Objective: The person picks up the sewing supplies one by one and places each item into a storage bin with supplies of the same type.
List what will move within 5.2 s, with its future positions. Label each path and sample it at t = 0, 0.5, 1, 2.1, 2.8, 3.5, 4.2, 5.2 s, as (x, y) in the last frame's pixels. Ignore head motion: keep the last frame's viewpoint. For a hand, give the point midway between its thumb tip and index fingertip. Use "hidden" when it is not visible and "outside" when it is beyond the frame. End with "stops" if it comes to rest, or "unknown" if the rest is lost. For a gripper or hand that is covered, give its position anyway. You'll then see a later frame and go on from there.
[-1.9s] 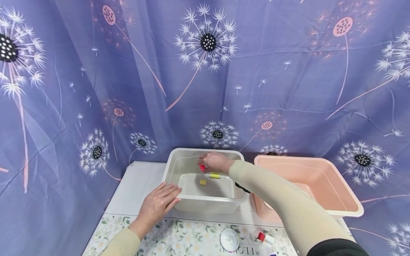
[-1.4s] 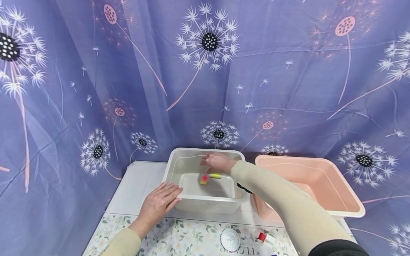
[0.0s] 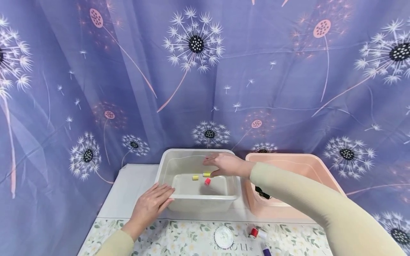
right hand: (209, 171) (216, 173) (226, 178) (243, 197) (247, 211) (251, 221) (253, 232) (255, 236)

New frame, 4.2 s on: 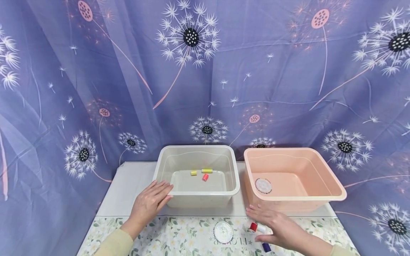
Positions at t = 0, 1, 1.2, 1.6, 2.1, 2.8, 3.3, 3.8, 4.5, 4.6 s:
dark red thread spool: (253, 227) (253, 227) (253, 227) (253, 227) (254, 228) (250, 234) (251, 236) (252, 238) stops
right hand: (251, 228) (254, 231) (254, 230) (255, 231) (253, 233) (250, 238) stops

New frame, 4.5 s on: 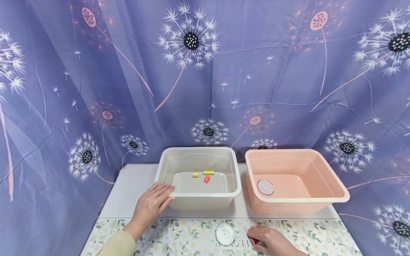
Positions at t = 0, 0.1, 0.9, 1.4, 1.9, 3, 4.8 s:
dark red thread spool: (255, 240) (255, 240) (250, 238) (244, 235) (238, 228) (225, 201) (206, 171)
right hand: (251, 240) (251, 240) (247, 240) (240, 234) (234, 227) (223, 201) (204, 171)

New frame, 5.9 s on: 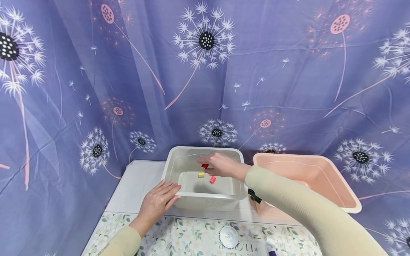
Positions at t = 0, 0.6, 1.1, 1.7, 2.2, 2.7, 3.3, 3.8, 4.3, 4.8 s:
dark red thread spool: (205, 166) (204, 165) (205, 165) (205, 166) (207, 181) stops
right hand: (203, 166) (202, 167) (204, 167) (204, 167) (205, 167) (209, 167) (211, 168) (217, 174) (222, 177) (227, 181)

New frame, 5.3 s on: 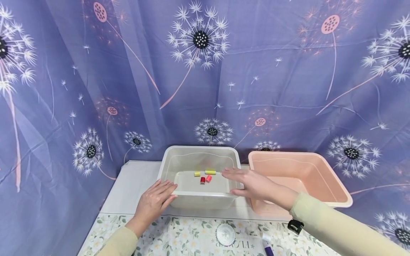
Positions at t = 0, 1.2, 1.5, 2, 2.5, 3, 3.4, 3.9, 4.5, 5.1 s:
right hand: (228, 183) (237, 194) (238, 199) (239, 206) (239, 215) (241, 222) (244, 225) (248, 228) (251, 229) (257, 232)

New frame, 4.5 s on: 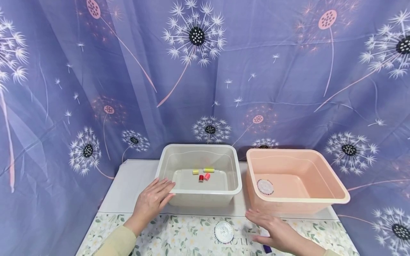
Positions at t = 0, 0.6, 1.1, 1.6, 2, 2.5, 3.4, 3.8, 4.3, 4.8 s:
right hand: (249, 227) (255, 229) (260, 232) (261, 233) (263, 234) (262, 233) (262, 231) (261, 232) (262, 232) (257, 228)

